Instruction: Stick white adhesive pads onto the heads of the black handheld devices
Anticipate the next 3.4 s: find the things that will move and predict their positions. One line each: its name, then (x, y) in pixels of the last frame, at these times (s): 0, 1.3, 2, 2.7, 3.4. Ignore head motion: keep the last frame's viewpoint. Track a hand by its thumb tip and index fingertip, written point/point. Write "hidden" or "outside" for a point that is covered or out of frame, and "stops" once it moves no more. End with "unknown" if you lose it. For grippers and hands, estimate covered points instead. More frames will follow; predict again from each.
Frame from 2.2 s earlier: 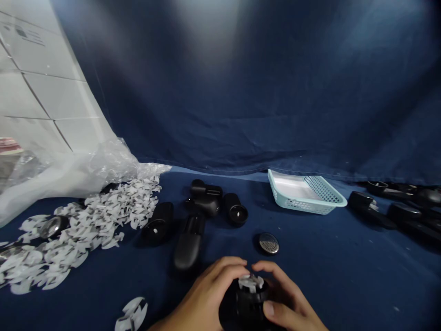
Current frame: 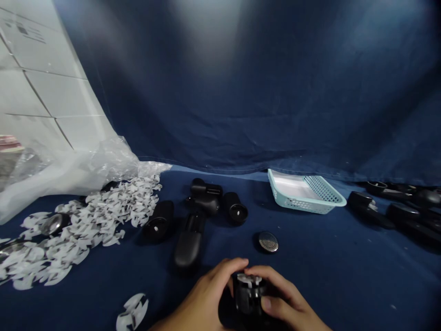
black handheld device: (248, 302) (232, 288) (232, 298) (228, 301) (223, 286)
round metal mesh cap: (268, 242) (268, 242) (238, 250) (240, 266) (239, 258)
white round pad: (249, 279) (236, 250) hidden hidden hidden
left hand: outside/(246, 263) (214, 252)/(257, 295) (219, 258)/(255, 293) (223, 263)/(250, 294) (218, 262)/(217, 242)
right hand: (263, 300)/(247, 276) (261, 253)/(261, 224) (232, 270)/(225, 240) (247, 297)/(224, 251) (233, 285)/(230, 233)

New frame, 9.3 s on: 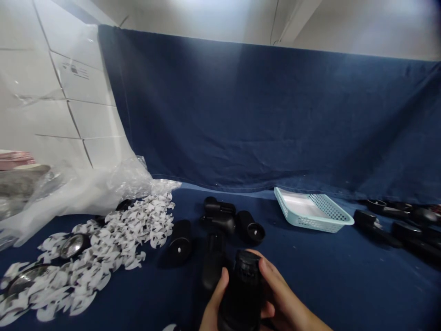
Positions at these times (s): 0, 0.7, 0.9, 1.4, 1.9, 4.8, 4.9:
black handheld device: (243, 294) (253, 299) (256, 300) (256, 299) (260, 301) outside outside
left hand: (226, 266)/(268, 313) (244, 273)/(252, 274) (246, 281)/(249, 282) (253, 278)/(275, 299) (252, 284)/(271, 301) (116, 230)/(114, 233) (121, 226)/(118, 228)

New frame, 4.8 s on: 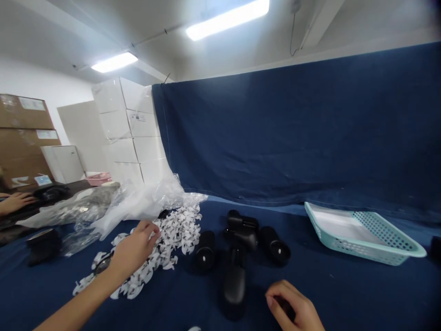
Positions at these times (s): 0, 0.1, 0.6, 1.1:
left hand: (160, 233)/(159, 235) (163, 229)/(161, 231) (211, 236)/(211, 240) (209, 231)/(208, 237)

